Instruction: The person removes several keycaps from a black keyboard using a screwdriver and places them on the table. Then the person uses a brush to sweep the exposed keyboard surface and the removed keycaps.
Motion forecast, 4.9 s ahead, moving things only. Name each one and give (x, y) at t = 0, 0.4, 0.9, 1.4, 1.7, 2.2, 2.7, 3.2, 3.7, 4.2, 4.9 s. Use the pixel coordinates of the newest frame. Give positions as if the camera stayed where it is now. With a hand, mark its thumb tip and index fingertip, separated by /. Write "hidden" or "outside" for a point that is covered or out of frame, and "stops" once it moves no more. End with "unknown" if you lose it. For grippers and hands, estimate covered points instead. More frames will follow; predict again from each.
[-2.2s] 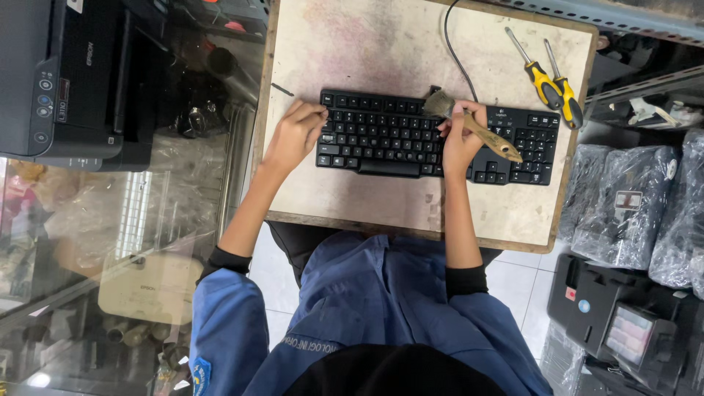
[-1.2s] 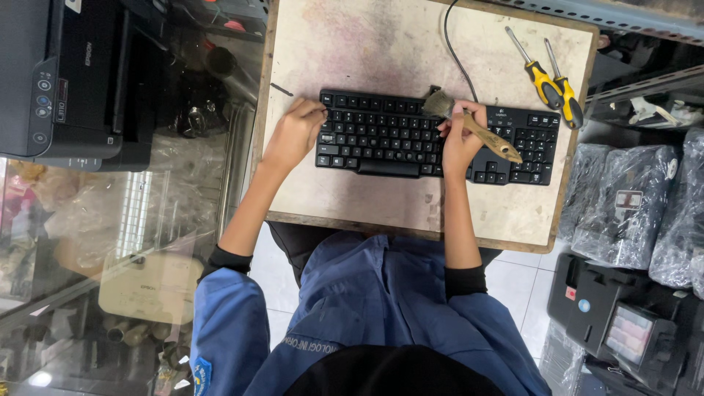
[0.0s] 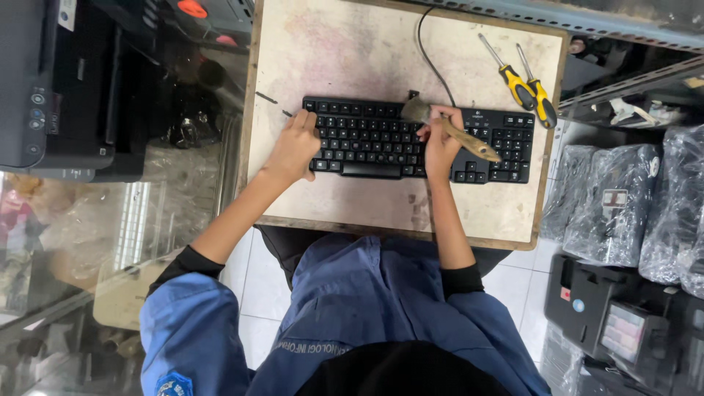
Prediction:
wooden-handled paintbrush: (449, 129) (498, 75) (477, 62) (469, 64) stops
yellow and black flathead screwdriver: (507, 73) (507, 73) (507, 73) (513, 75) (539, 82) (339, 173) (330, 169) (326, 175) (327, 183) (333, 182) (342, 185)
black keycap: hidden hidden hidden hidden hidden hidden hidden hidden (311, 132) (308, 64) (312, 46)
left hand: (304, 175)/(309, 138) (309, 180)/(301, 136) (308, 179)/(304, 137) (326, 170)/(311, 125) (324, 152)/(308, 122) (304, 137)/(304, 122) (307, 135)/(305, 125) (319, 134)/(305, 126) (314, 131)/(302, 122) (313, 68)/(302, 57) (308, 125)/(306, 118)
right hand: (436, 111)/(433, 107) (502, 71)/(501, 54) (476, 79)/(493, 89) (516, 92)/(534, 82) (535, 105)/(543, 109) (348, 186)/(352, 178) (336, 189)/(345, 181) (335, 181)/(331, 190) (340, 185)/(330, 193) (344, 187)/(335, 195) (347, 198)/(354, 195)

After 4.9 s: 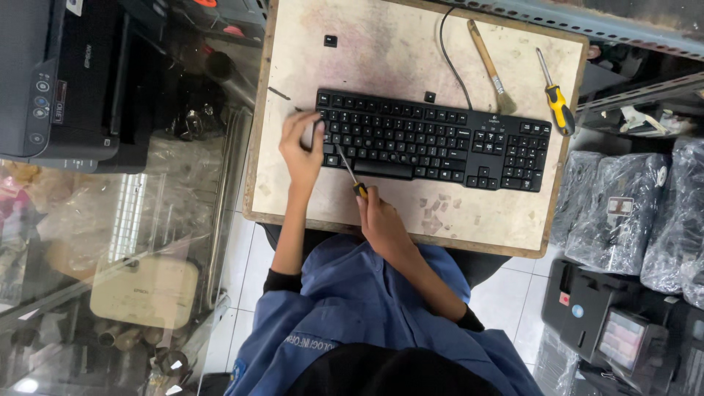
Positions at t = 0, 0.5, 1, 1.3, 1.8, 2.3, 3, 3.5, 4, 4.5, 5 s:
yellow and black flathead screwdriver: (359, 187) (356, 183) (358, 179) (357, 180) (367, 179) (364, 177) (378, 180) (383, 184) (386, 180) (404, 184) (468, 141)
left hand: (322, 122)/(321, 115) (330, 136)/(335, 126) (324, 133)/(329, 119) (329, 133)/(334, 121) (337, 135)/(337, 124) (339, 140)/(355, 126) (353, 145)/(363, 128) (353, 146)/(363, 126) (369, 141)/(379, 125) (342, 124)/(339, 102) (331, 128)/(324, 133)
right hand: (359, 199)/(365, 196) (354, 196)/(363, 195) (357, 192)/(365, 187) (357, 193)/(365, 190) (368, 190)/(373, 185) (362, 190)/(373, 184) (376, 194)/(384, 191) (383, 195)/(384, 188) (382, 191)/(386, 186) (399, 197)/(408, 191) (431, 141)/(434, 129)

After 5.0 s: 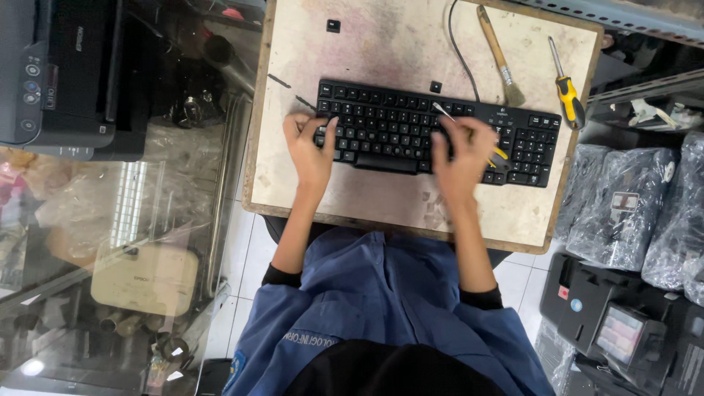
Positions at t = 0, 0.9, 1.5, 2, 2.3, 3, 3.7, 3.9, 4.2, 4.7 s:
black keycap: hidden (331, 66) (353, 24) (351, 25) (348, 28) stops
black keycap: hidden (341, 120) (380, 81) (369, 31) (360, 29) stops
black keycap: hidden hidden hidden hidden hidden hidden hidden (359, 123) (366, 120) (375, 68)
left hand: (334, 119)/(326, 124) (324, 62)/(327, 49) (352, 32)/(354, 25) (349, 35)/(354, 20) (343, 36)/(349, 22) (342, 40)/(346, 15) (356, 129)/(350, 124) (360, 126)/(351, 123) (369, 126)/(361, 123) (374, 74)/(381, 61)
right hand: (436, 133)/(440, 121) (343, 121)/(341, 117) (371, 87)/(377, 74) (365, 39)/(368, 20) (359, 38)/(360, 11) (355, 37)/(364, 12) (372, 131)/(368, 113) (371, 130)/(366, 120) (372, 123)/(368, 118) (386, 112)/(383, 104)

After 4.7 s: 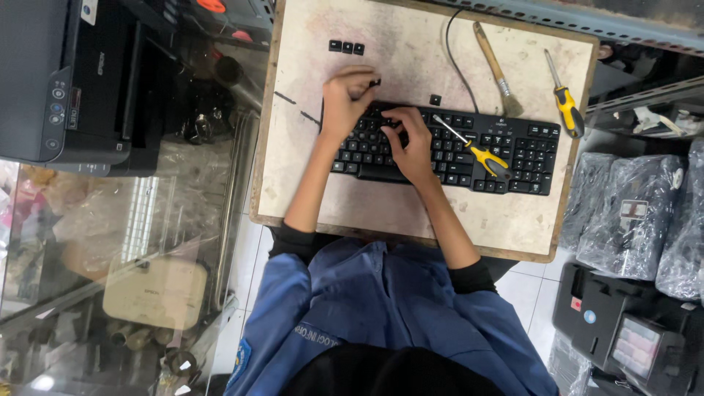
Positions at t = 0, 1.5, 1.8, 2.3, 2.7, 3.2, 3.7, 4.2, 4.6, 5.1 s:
yellow and black flathead screwdriver: (472, 147) (472, 147) (472, 147) (472, 147) (472, 147) (472, 147) (472, 147) (472, 147) (472, 149) (407, 190)
black keycap: (375, 82) (379, 46) (378, 46) (375, 46) (368, 51) stops
black keycap: (386, 121) (388, 120) (388, 119) (387, 119) (387, 120) (393, 97) (381, 52) stops
left hand: (374, 88)/(380, 76) (374, 34)/(378, 32) (369, 50)/(382, 41) (367, 50)/(372, 43) (362, 55)/(364, 44) (357, 79)/(357, 55) (313, 98)/(317, 94) (318, 100)/(321, 94) (371, 123)/(373, 107) (383, 140)/(390, 133)
right hand: (386, 124)/(383, 116) (387, 122)/(385, 114) (386, 123)/(384, 115) (385, 124)/(384, 115) (384, 123)/(384, 115) (389, 103)/(396, 83) (374, 58)/(381, 30) (401, 80)/(406, 70) (469, 157)/(481, 149) (399, 199)/(414, 200)

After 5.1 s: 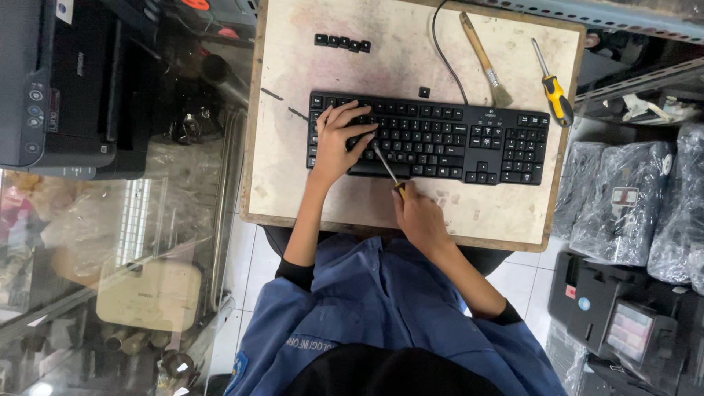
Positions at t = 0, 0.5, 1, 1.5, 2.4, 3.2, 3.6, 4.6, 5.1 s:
yellow and black flathead screwdriver: (397, 185) (399, 183) (397, 177) (407, 183) (419, 183) (461, 159) (480, 139) stops
black keycap: hidden hidden hidden hidden hidden hidden hidden (373, 99) (380, 61)
black keycap: hidden hidden hidden hidden hidden hidden hidden (389, 103) (393, 73)
left hand: (371, 135)/(378, 128) (371, 136)/(376, 126) (372, 136)/(376, 130) (382, 143)/(387, 134) (392, 141)/(400, 128) (377, 133)/(381, 115) (367, 138)/(373, 129) (372, 106)/(377, 91) (376, 69)/(383, 58)
right hand: (390, 195)/(405, 194) (389, 193)/(403, 194) (391, 179)/(398, 200) (399, 191)/(414, 194) (412, 189)/(425, 191) (454, 166)/(467, 163) (440, 139)/(446, 118) (393, 102)/(391, 91) (392, 80)/(385, 67)

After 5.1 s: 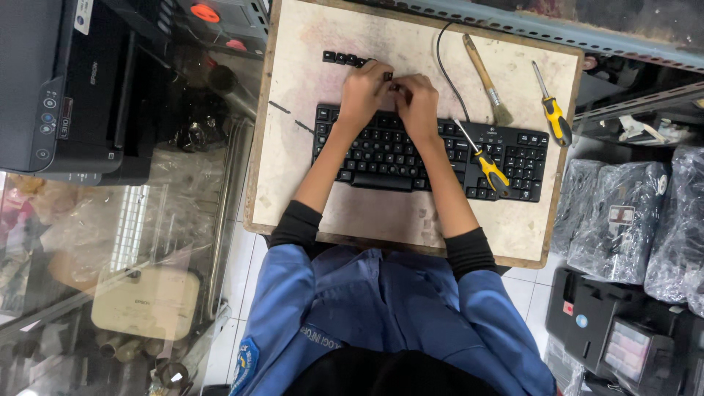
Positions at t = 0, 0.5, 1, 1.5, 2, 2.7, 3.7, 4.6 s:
yellow and black flathead screwdriver: (482, 157) (482, 157) (482, 157) (482, 157) (482, 157) (467, 170) (462, 116) (436, 87)
black keycap: (399, 88) (396, 76) (393, 64) stops
black keycap: (428, 108) (428, 108) (428, 108) (428, 108) (428, 108) (428, 108) (429, 109) (404, 68)
left hand: (383, 83)/(390, 73) (383, 75)/(386, 64) (376, 69)/(383, 60) (384, 100)/(391, 89) (399, 151)/(398, 151) (383, 156)/(383, 155) (376, 137)/(382, 134) (384, 110)/(387, 94)
right hand: (398, 95)/(392, 82) (401, 84)/(396, 68) (394, 70)/(392, 55) (402, 133)/(400, 127) (404, 154)/(405, 143) (449, 154)/(449, 144) (423, 120)/(430, 106) (403, 75)/(405, 64)

